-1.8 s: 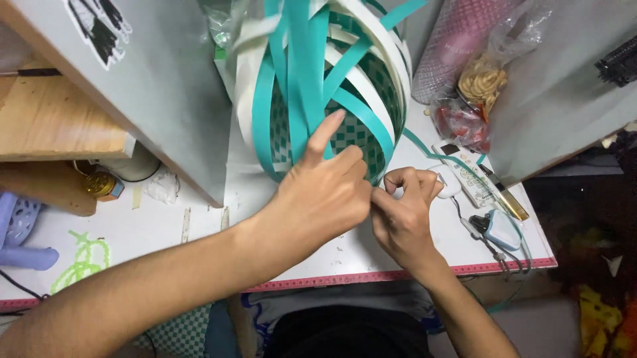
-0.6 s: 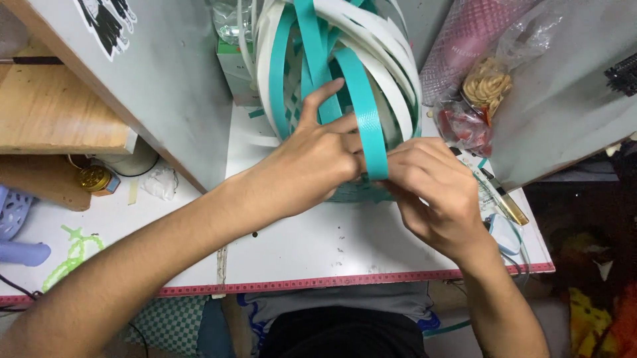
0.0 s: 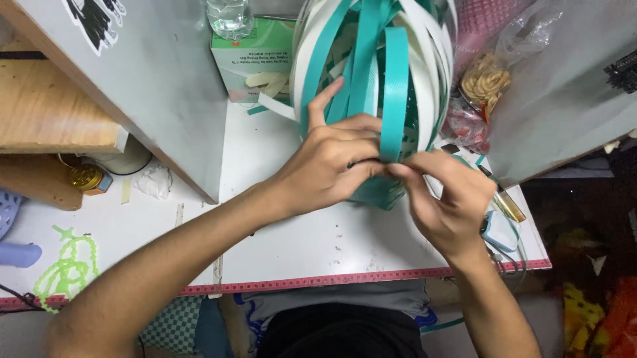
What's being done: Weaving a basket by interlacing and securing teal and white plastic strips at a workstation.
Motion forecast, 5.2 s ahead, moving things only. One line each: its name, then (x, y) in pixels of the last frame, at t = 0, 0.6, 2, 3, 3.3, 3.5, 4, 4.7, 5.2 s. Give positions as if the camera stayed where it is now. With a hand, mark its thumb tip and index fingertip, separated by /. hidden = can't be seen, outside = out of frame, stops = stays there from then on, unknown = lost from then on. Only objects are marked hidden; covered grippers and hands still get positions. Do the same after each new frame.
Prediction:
teal and white woven plastic basket: (370, 114) (378, 110) (391, 120) (395, 122) (399, 124) (402, 127) (406, 127) stops
left hand: (391, 163)/(392, 166) (393, 149)/(351, 153) (393, 151)/(393, 150) (395, 151)/(357, 149) (399, 149)/(357, 144) (399, 153)/(382, 161) (421, 191)/(392, 166) (416, 191)/(412, 192) (412, 180)/(366, 180)
right hand: (397, 164)/(407, 167) (393, 200)/(389, 188) (443, 180)/(455, 177) (423, 170)/(439, 183) (427, 173)/(417, 175) (428, 167)/(419, 178) (432, 151)/(429, 165) (452, 181)/(478, 149) (440, 191)/(433, 199)

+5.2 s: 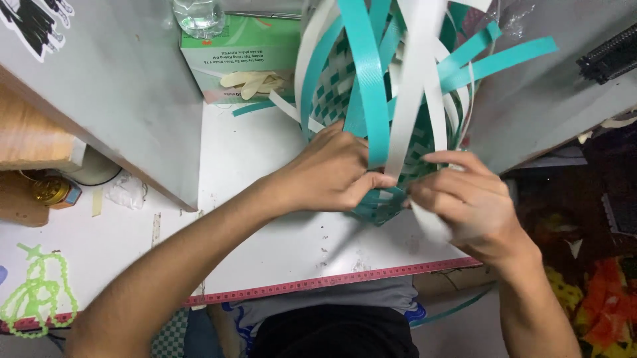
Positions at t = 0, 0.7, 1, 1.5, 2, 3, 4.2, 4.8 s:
teal and white woven plastic basket: (383, 121) (388, 127) (391, 131) (392, 133) (392, 135) (395, 137) (403, 136) (403, 134)
left hand: (392, 178)/(347, 181) (399, 185)/(355, 181) (402, 192)/(357, 185) (400, 198)/(359, 193) (383, 194)/(383, 188) (407, 202)/(379, 200) (396, 180)/(409, 192) (407, 192)/(362, 189)
right hand: (420, 190)/(413, 197) (410, 158)/(404, 175) (412, 159)/(410, 179) (417, 151)/(417, 181) (399, 192)/(396, 194) (386, 212)/(404, 186) (421, 182)/(402, 196) (419, 181)/(410, 198)

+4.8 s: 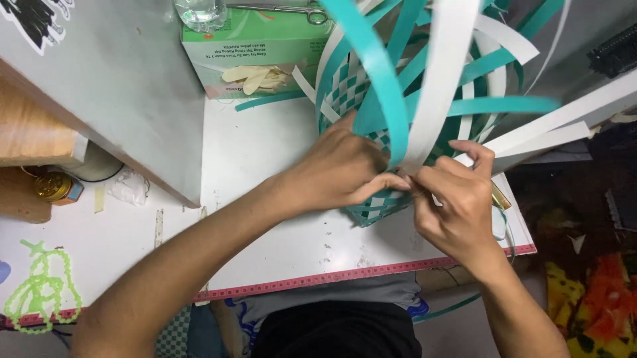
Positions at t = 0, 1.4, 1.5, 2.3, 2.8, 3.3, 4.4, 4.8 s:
teal and white woven plastic basket: (406, 129) (409, 130) (410, 131) (410, 135) (419, 139) (411, 137) (415, 131) (413, 130)
left hand: (410, 188)/(365, 185) (408, 186)/(415, 179) (406, 183)/(404, 186) (414, 173)/(406, 165) (423, 178)/(367, 185) (423, 173)/(365, 183) (410, 170)/(368, 184) (398, 170)/(381, 185)
right hand: (422, 176)/(413, 194) (453, 173)/(472, 156) (448, 172)/(467, 147) (447, 183)/(431, 184) (445, 163)/(433, 159) (424, 153)/(436, 170) (461, 170)/(441, 192) (448, 159)/(439, 168)

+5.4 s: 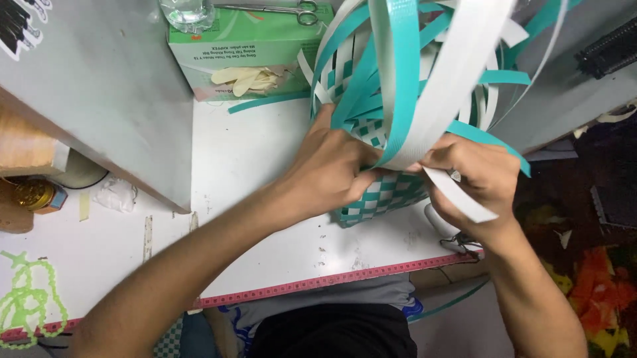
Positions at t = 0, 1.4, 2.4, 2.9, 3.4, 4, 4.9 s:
left hand: (377, 172)/(380, 175) (404, 179)/(370, 188) (360, 161)/(366, 176) (397, 162)/(359, 183) (405, 174)/(379, 171) (408, 179)/(388, 189) (405, 171)/(355, 189)
right hand: (427, 158)/(424, 169) (433, 152)/(464, 164) (442, 159)/(425, 167) (425, 141)/(414, 164) (444, 156)/(440, 173) (455, 157)/(473, 152) (439, 159)/(426, 182)

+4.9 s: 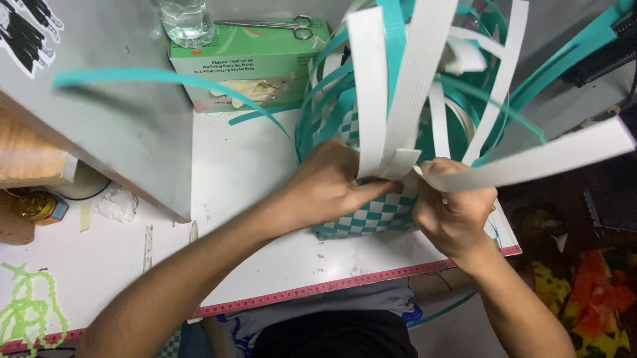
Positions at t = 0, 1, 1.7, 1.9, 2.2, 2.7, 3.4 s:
left hand: (399, 179)/(351, 197) (408, 197)/(404, 187) (404, 194)/(402, 185) (403, 193)/(403, 180) (403, 193)/(396, 192) (403, 195)/(391, 201) (395, 184)/(381, 190)
right hand: (432, 167)/(420, 189) (457, 200)/(473, 194) (460, 186)/(561, 179) (476, 196)/(534, 229) (450, 183)/(465, 165) (444, 215)/(452, 202) (430, 180)/(418, 186)

